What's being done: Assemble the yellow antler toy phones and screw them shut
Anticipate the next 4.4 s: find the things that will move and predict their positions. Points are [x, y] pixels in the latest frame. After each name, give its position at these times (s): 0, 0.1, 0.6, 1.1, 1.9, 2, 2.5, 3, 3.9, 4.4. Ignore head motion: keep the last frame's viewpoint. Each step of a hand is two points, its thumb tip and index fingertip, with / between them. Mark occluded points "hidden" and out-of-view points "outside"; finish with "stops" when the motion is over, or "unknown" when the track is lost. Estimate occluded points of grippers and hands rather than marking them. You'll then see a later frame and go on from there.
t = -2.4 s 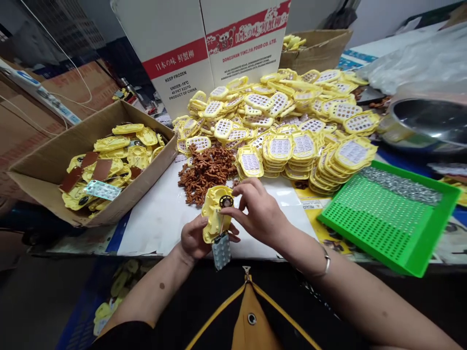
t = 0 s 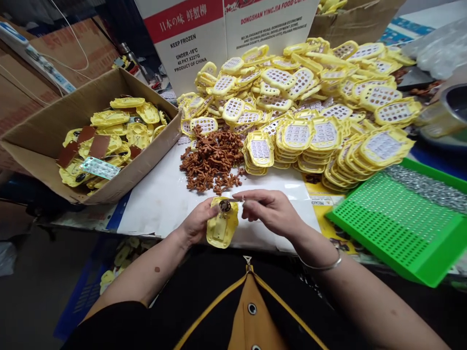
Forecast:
green circuit board: [235, 199] [239, 194] [244, 199] [235, 198] [225, 219] [225, 218] [223, 216] [222, 216] [220, 217] [221, 224]
left hand: [222, 204]/[228, 202] [233, 217]/[231, 206] [233, 212]/[227, 205] [236, 212]/[231, 208] [228, 213]/[231, 207] [228, 212]/[231, 206] [225, 208]/[227, 202] [223, 206]/[225, 200] [213, 207]/[219, 199] [224, 213]/[225, 204]
right hand: [241, 205]/[234, 203] [242, 191]/[242, 207] [243, 198]/[241, 189] [237, 201]/[242, 197] [233, 226]/[226, 220] [231, 228]/[225, 221] [229, 227]/[222, 221] [228, 227]/[221, 221] [225, 231]/[218, 219] [219, 238]/[217, 203]

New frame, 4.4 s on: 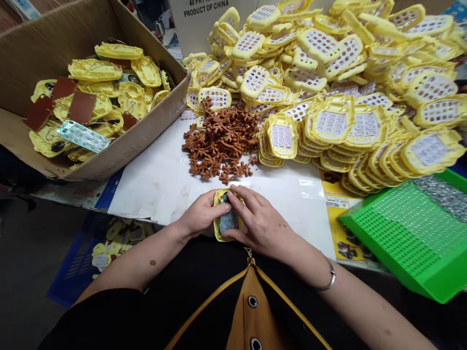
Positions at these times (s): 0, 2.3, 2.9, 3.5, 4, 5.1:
yellow toy phone back shell: [227, 215] [332, 218] [333, 212] [330, 212] stops
green circuit board: [228, 218] [331, 220] [333, 214] [330, 214] stops
left hand: [234, 206]/[234, 196] [361, 228]/[342, 204] [361, 218]/[337, 199] [356, 218]/[335, 200] [356, 218]/[336, 200] [354, 220]/[343, 203]

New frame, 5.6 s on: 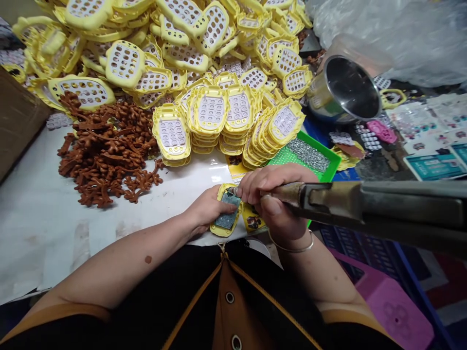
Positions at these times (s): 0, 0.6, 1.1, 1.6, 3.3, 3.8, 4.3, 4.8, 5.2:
yellow toy phone back shell: [227, 210] [227, 207] [226, 202] [223, 198] [141, 232] [96, 239] [100, 244] [122, 240] [132, 249]
green circuit board: [228, 212] [227, 209] [226, 204] [223, 199] [141, 234] [96, 241] [100, 247] [121, 244] [130, 250]
electric screwdriver: [388, 183] [414, 167] [409, 163] [373, 254] [345, 274] stops
brown plastic antler piece: hidden hidden hidden hidden hidden [154, 187] [156, 197] [156, 224] [163, 246]
brown plastic antler piece: hidden hidden hidden hidden hidden [132, 207] [141, 212] stops
left hand: [239, 211]/[239, 194] [241, 207]/[236, 191] [241, 200]/[234, 185] [236, 196]/[231, 180] [149, 228]/[152, 212] [99, 235]/[111, 219] [104, 241]/[116, 220] [128, 241]/[138, 219] [135, 247]/[153, 226]

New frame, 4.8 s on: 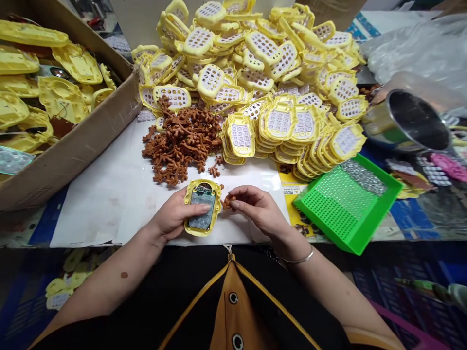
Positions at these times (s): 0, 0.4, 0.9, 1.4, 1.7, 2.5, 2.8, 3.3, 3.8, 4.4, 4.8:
yellow toy phone back shell: [202, 207] [214, 215] [209, 207] [218, 210] [221, 217] [223, 221] [223, 223] [229, 227] [230, 227] [224, 218] [196, 199]
green circuit board: [201, 210] [212, 215] [207, 208] [217, 212] [221, 220] [223, 223] [223, 225] [229, 229] [230, 229] [223, 222] [195, 200]
brown plastic antler piece: [226, 202] [240, 218] [244, 197] [248, 206] [259, 191] [238, 196] [238, 198] [245, 199] [245, 200] [232, 187] [196, 171]
yellow phone front shell with keypad: [241, 135] [241, 135] [241, 135] [241, 135] [241, 135] [241, 135] [241, 135] [241, 135] [241, 135] [241, 135] [234, 146]
left hand: [211, 207]/[212, 194] [221, 212]/[228, 202] [217, 205]/[223, 192] [228, 208]/[227, 198] [236, 219]/[229, 203] [237, 223]/[233, 206] [238, 224]/[233, 208] [243, 230]/[238, 215] [245, 230]/[239, 215] [238, 220]/[233, 201] [206, 196]/[204, 182]
right hand: [233, 205]/[232, 196] [241, 207]/[239, 206] [249, 200]/[244, 193] [257, 208]/[257, 203] [267, 199]/[262, 189] [244, 203]/[243, 199] [243, 203]/[242, 202] [243, 198]/[238, 183] [235, 196]/[235, 192] [247, 186]/[244, 178] [245, 172]/[235, 171]

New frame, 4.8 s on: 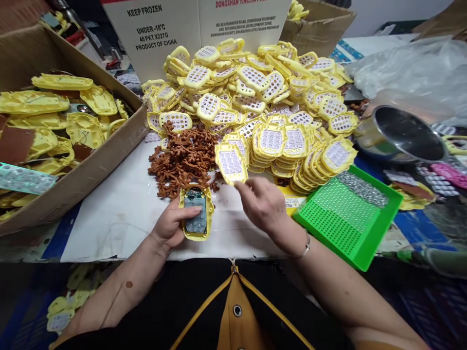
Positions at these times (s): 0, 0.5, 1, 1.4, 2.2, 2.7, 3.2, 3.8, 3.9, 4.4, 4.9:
yellow toy phone back shell: [196, 214] [199, 222] [216, 230] [218, 225] [222, 248] [229, 256] [216, 235] [220, 234] [221, 237] [213, 217] [212, 209]
green circuit board: [195, 215] [198, 222] [215, 232] [217, 227] [220, 250] [228, 257] [215, 236] [218, 235] [220, 238] [212, 218] [214, 207]
brown plastic antler piece: [196, 188] [208, 193] [232, 205] [234, 199] [238, 215] [244, 222] [226, 196] [232, 195] [234, 197] [215, 179] [216, 178]
yellow phone front shell with keypad: [231, 163] [226, 208] [240, 221] [248, 218] [251, 210] [251, 206] [251, 212] [250, 212] [251, 212] [251, 212] [237, 210]
left hand: [204, 211]/[204, 198] [207, 223]/[213, 209] [226, 239]/[230, 222] [228, 231]/[230, 214] [226, 252]/[238, 229] [234, 263]/[245, 243] [225, 234]/[235, 207] [230, 234]/[238, 209] [230, 238]/[241, 211] [213, 206]/[225, 184] [215, 183]/[217, 173]
right hand: [241, 188]/[233, 187] [257, 210]/[235, 200] [254, 215]/[226, 218] [269, 235]/[230, 215] [269, 223]/[240, 207] [268, 225]/[237, 208] [269, 227]/[232, 208] [266, 228]/[235, 208] [267, 227]/[236, 207] [269, 225]/[235, 209] [240, 227]/[225, 209]

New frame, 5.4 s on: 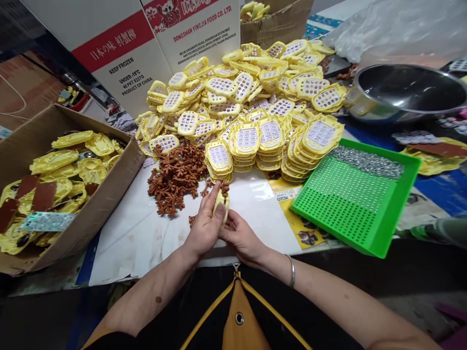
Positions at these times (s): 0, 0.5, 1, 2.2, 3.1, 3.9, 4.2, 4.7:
yellow toy phone back shell: [217, 206] [212, 230] [217, 226] [219, 226] [234, 226] [237, 224] [230, 226] [224, 230]
brown plastic antler piece: [221, 187] [206, 195] [208, 202] [211, 211] [243, 218] hidden hidden hidden
yellow phone front shell with keypad: [225, 209] [222, 230] [219, 236] [224, 238] [236, 230] [238, 226] [231, 229] [225, 233]
left hand: [224, 203]/[221, 183] [209, 211]/[216, 206] [220, 219]/[214, 207] [222, 224]/[219, 211] [239, 238]/[243, 221] [235, 236]/[248, 222] [227, 239]/[232, 226] [226, 239]/[230, 226]
right hand: [214, 232]/[214, 211] [221, 246]/[207, 238] [217, 239]/[224, 237] [222, 227]/[221, 232] [239, 233]/[240, 211] [239, 230]/[238, 222] [238, 233]/[237, 217] [227, 234]/[227, 222]

